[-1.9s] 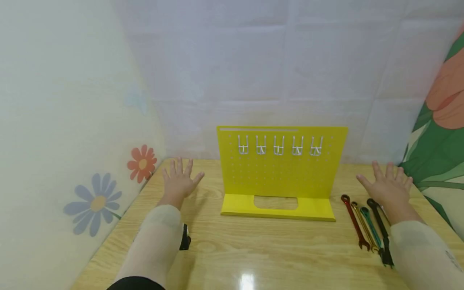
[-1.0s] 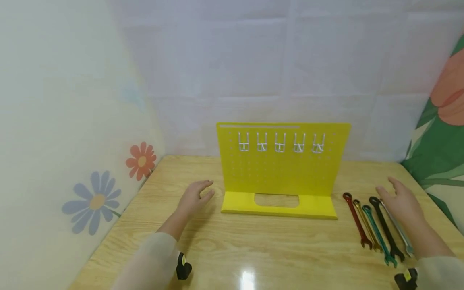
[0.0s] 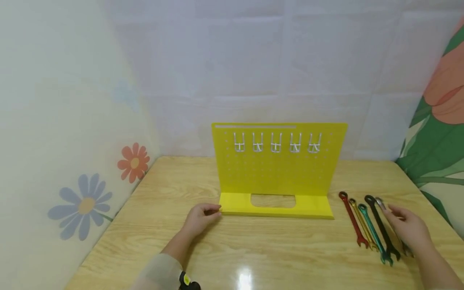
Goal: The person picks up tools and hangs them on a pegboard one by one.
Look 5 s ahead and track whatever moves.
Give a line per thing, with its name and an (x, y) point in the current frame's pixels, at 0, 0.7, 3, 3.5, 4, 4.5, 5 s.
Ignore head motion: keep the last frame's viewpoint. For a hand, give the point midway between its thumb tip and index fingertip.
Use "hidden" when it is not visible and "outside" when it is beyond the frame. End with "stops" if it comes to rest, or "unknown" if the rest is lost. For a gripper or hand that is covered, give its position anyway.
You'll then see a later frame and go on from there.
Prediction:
silver wrench: (392, 225) (391, 224) (393, 224) (391, 202) (364, 190) (328, 184) (300, 181)
right hand: (370, 204) (371, 214) (373, 215) (373, 196) (343, 184) (311, 179) (284, 177)

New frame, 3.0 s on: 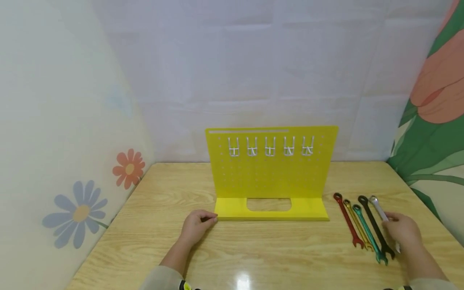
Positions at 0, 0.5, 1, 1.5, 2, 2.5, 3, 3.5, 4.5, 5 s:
silver wrench: (386, 223) (384, 202) (357, 190) (322, 185) (295, 183) (266, 181) (244, 180) (240, 177) (237, 171) (236, 169)
right hand: (368, 215) (366, 197) (337, 185) (306, 181) (279, 180) (250, 179) (229, 178) (224, 175) (223, 172) (227, 170)

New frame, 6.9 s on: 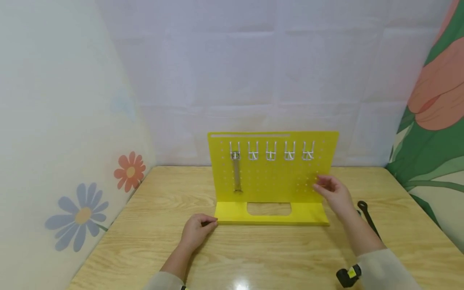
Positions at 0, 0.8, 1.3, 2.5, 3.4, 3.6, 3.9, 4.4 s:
black wrench: (375, 231) (375, 231) (375, 231) (374, 232) (378, 228) (378, 221) (368, 208) (335, 195)
right hand: (300, 180) (339, 194) (352, 208) (353, 220) (354, 216) (357, 207) (347, 194) (316, 183)

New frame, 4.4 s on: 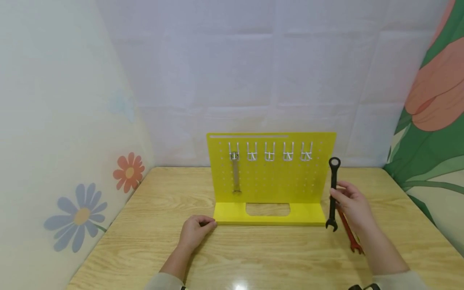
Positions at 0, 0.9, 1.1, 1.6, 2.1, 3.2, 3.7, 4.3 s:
black wrench: (333, 195) (297, 188) (289, 186) (271, 185) (259, 186) (254, 179) stops
right hand: (315, 183) (281, 180) (273, 179) (255, 179) (243, 180) (238, 175) (238, 174) (248, 176)

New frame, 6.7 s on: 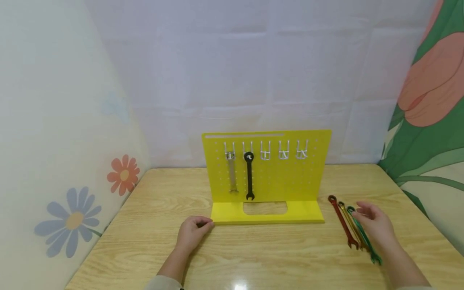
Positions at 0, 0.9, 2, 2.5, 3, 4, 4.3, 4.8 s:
teal green wrench: (363, 234) (365, 235) (365, 234) (364, 229) (360, 223) (326, 199) (317, 192) (301, 184)
right hand: (337, 205) (339, 218) (341, 216) (341, 210) (338, 205) (306, 181) (299, 175) (284, 168)

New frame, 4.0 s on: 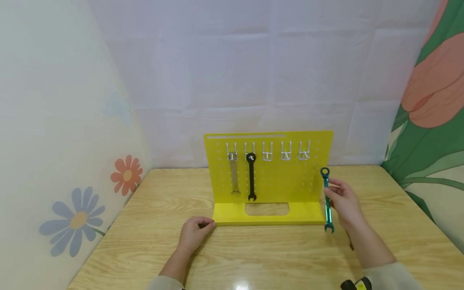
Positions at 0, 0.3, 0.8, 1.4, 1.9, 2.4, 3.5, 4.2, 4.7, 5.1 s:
teal green wrench: (328, 201) (319, 193) (303, 186) (282, 183) (272, 183) (270, 179) (268, 173) stops
right hand: (309, 182) (301, 176) (286, 169) (265, 169) (255, 170) (253, 168) (254, 168) (272, 177) (291, 182) (306, 187)

